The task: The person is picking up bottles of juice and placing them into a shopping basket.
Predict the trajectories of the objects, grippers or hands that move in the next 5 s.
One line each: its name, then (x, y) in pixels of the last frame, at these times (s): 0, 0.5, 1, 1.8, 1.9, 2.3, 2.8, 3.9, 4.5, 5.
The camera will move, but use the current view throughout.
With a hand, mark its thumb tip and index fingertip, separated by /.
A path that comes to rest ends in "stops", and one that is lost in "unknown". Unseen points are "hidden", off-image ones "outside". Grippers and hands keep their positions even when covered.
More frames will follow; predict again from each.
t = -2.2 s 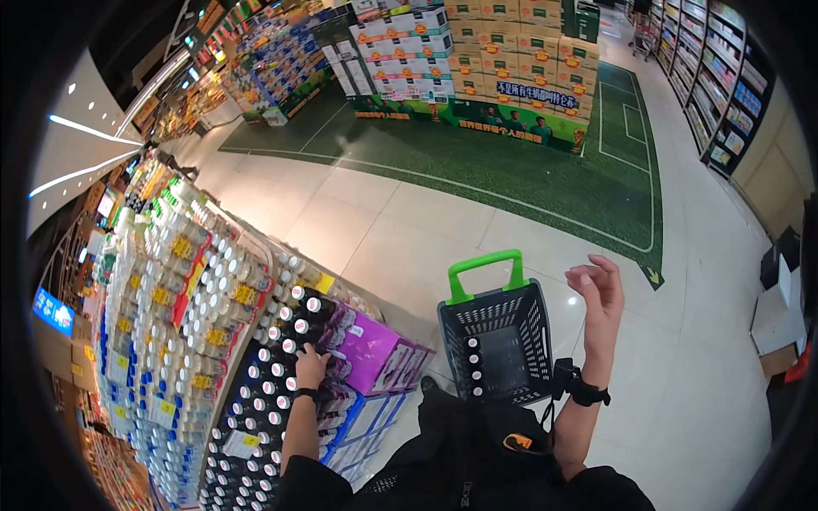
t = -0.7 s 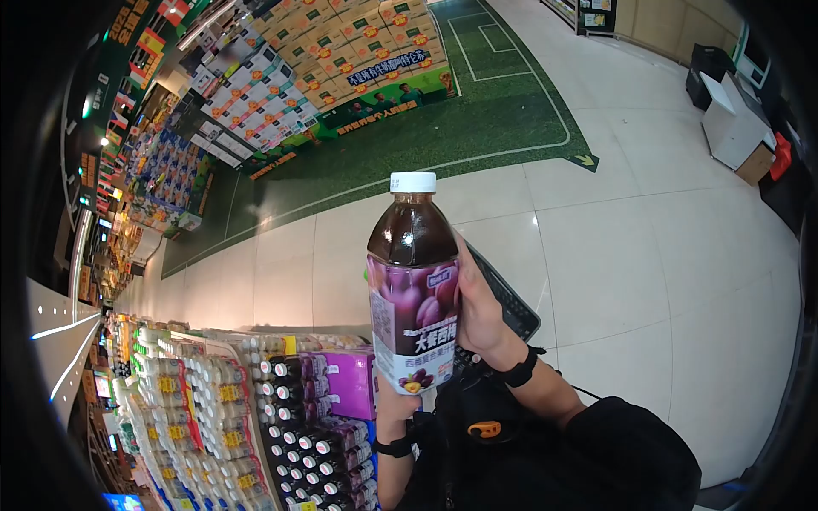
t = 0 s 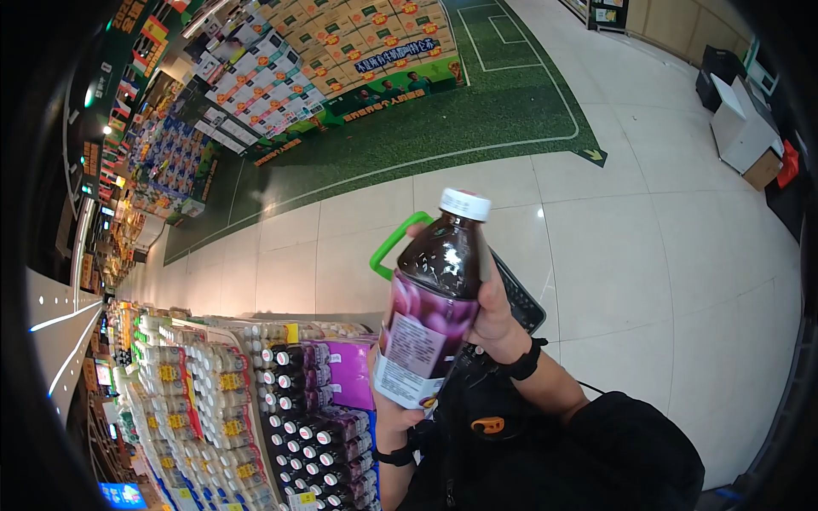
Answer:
purple-label prune juice bottle: (431, 304) (429, 313) (442, 322) (381, 327) (386, 325) (444, 287) (460, 305) stops
left hand: (419, 403)/(384, 342) (434, 385)/(388, 365) (449, 390)/(366, 350) (387, 358)/(343, 325) (391, 355)/(355, 323) (439, 402)/(426, 396) (446, 414)/(437, 411) (430, 407)/(425, 405) (272, 338)/(264, 342) (304, 353)/(289, 346)
right hand: (490, 283)/(434, 208) (459, 253)/(451, 223) (507, 265)/(474, 244) (416, 303)/(421, 283) (422, 302)/(423, 282) (455, 296)/(450, 282) (465, 306)/(463, 298) (442, 298)/(441, 287) (369, 242)/(366, 228) (471, 260)/(471, 247)

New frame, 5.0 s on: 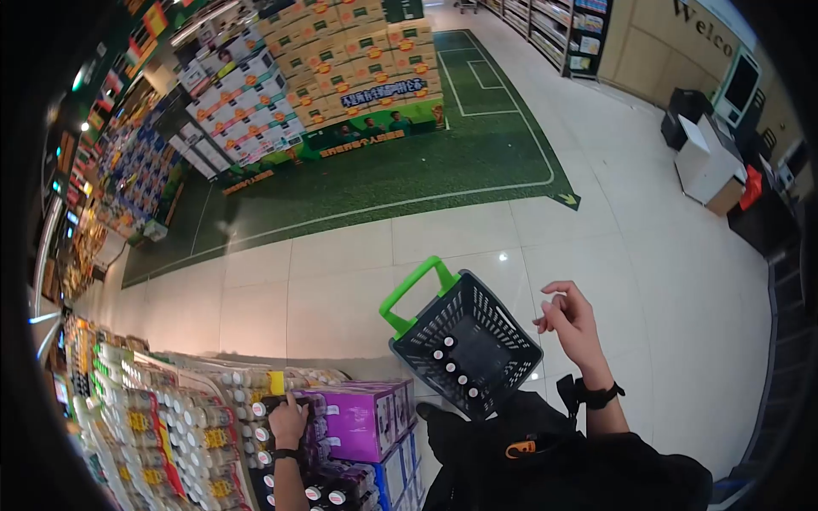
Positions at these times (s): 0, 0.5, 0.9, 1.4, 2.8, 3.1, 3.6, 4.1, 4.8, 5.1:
purple-label prune juice bottle: (302, 411) (409, 399) (450, 361) (505, 312) (519, 356) (531, 360) (537, 378) (499, 376) (442, 337) (445, 329)
left hand: (305, 407)/(287, 400) (386, 423)/(365, 417) (529, 431)/(401, 275) (565, 421)/(472, 367) (515, 447)/(458, 390) (537, 446)/(457, 408) (510, 460)/(473, 401) (499, 424)/(442, 389) (447, 451)/(440, 449) (439, 455)/(437, 454)
right hand: (545, 302)/(543, 290) (476, 388)/(444, 327) (518, 418)/(492, 333) (625, 323)/(560, 256) (600, 289)/(576, 269) (611, 280)/(586, 270) (622, 329)/(599, 299) (527, 334)/(531, 310) (453, 339)/(452, 326) (451, 328)/(453, 316)

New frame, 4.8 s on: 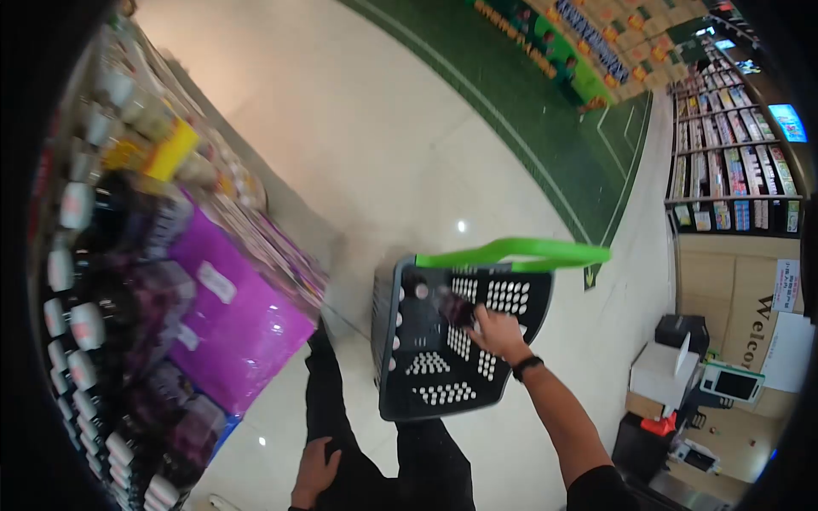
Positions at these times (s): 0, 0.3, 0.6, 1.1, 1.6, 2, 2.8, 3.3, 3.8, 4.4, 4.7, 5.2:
purple-label prune juice bottle: (458, 310) (456, 293) (463, 292) (442, 308) (443, 300) stops
purple-label prune juice bottle: hidden hidden hidden hidden hidden hidden (97, 392) (101, 375) (130, 350) hidden hidden (682, 496)
left hand: (342, 452)/(331, 437) (320, 437)/(314, 429) (325, 437)/(319, 429) (317, 430)/(310, 423) (320, 428)/(311, 419) (340, 437)/(330, 427) (304, 510)/(279, 497) (88, 375)/(66, 356) (131, 301)/(93, 267) unknown
right hand: (467, 325)/(481, 311) (464, 300)/(477, 289) (464, 301)/(473, 288) (438, 297)/(443, 293) (445, 308)/(450, 305) (457, 320)/(465, 304) (710, 405)/(710, 401) (731, 423)/(731, 418) (713, 448)/(714, 440) outside/(709, 488) unknown

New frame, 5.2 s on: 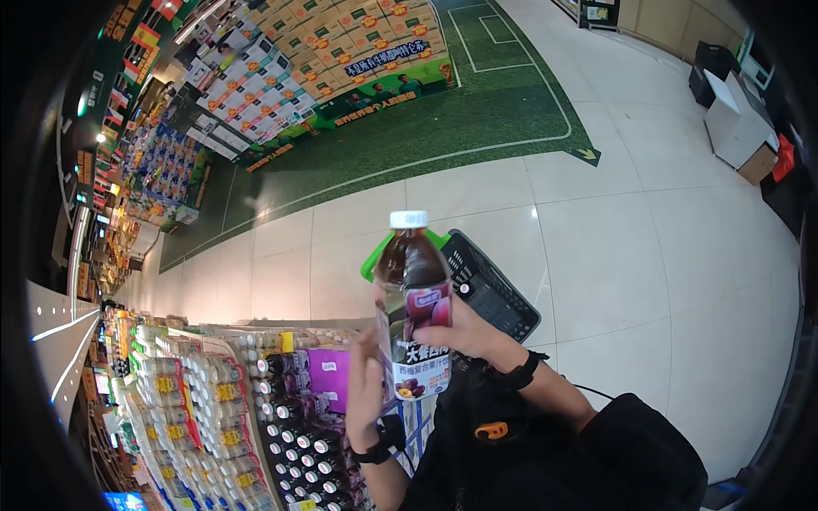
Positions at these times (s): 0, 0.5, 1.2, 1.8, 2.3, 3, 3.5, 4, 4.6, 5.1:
purple-label prune juice bottle: (414, 310) (418, 300) (406, 333) (425, 337) (416, 327) (466, 281) hidden hidden (469, 280) (469, 280)
left hand: (370, 353)/(372, 323) (390, 389)/(382, 333) (333, 403)/(338, 346) (426, 392)/(352, 363) (399, 365)/(368, 332) (452, 425)/(446, 425) (441, 424)/(437, 424) (444, 424)/(438, 423) (423, 411)/(421, 410) (328, 406)/(325, 404)
right hand: (412, 336)/(407, 282) (438, 321)/(431, 227) (421, 330)/(426, 253) (484, 247)/(449, 257) (433, 268)/(442, 262) (469, 286)/(466, 277) (469, 279)/(463, 272) (467, 286)/(464, 279) (449, 275)/(452, 266) (450, 221)/(454, 200)

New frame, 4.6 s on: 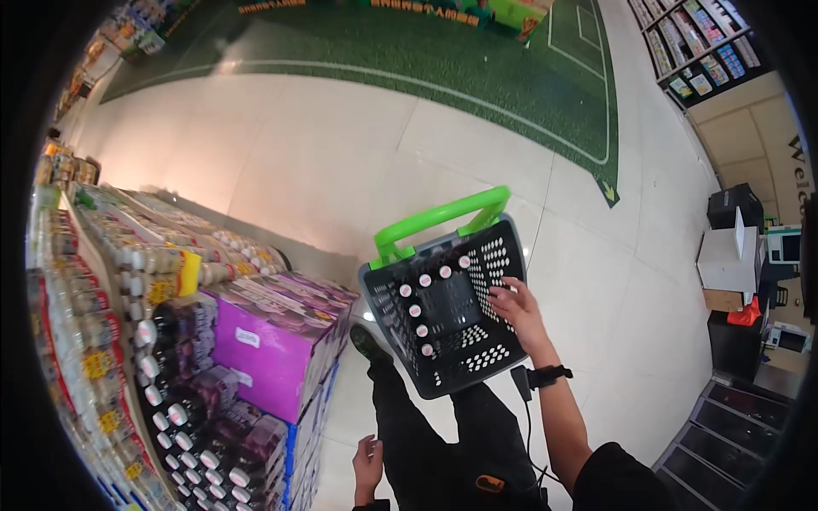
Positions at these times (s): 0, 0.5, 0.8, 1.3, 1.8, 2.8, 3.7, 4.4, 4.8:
purple-label prune juice bottle: hidden (185, 459) (187, 453) (189, 412) outside outside outside outside outside
left hand: (379, 439)/(373, 432) (281, 478)/(270, 466) (184, 455)/(162, 441) (188, 400)/(170, 398) outside unknown
right hand: (502, 293)/(503, 277) (730, 364)/(732, 323) (750, 374)/(754, 341) (724, 402)/(729, 362) outside unknown

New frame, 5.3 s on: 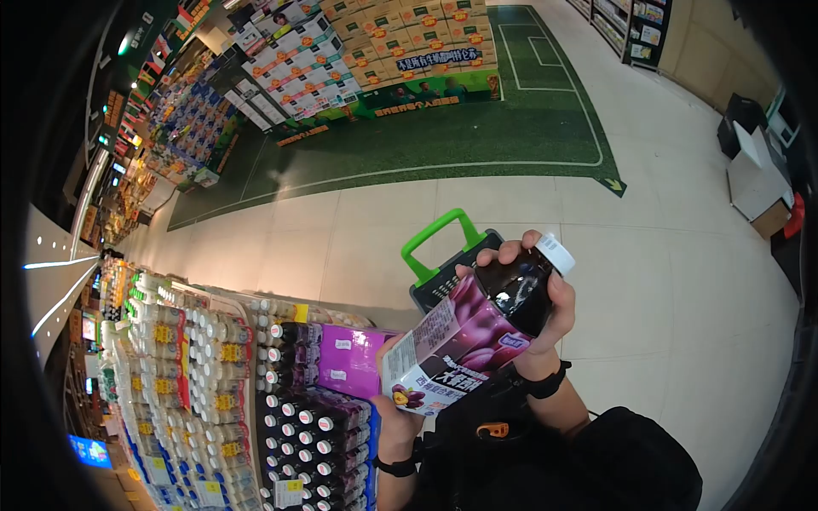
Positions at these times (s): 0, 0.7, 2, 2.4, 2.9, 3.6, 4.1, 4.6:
purple-label prune juice bottle: (473, 330) (414, 368) (475, 315) stops
left hand: (372, 391)/(398, 344) (401, 413)/(381, 357) (452, 412)/(444, 414) (449, 412)/(442, 413) (437, 399)/(434, 395) (318, 398)/(303, 394) (279, 374)/(259, 365) (291, 323)/(278, 322)
right hand: (556, 274)/(526, 240) (447, 339)/(469, 316) (471, 318)/(475, 309) (477, 319)/(477, 307) (483, 311)/(484, 310) (460, 245)/(457, 236) (487, 254)/(484, 243) (512, 267)/(513, 255)

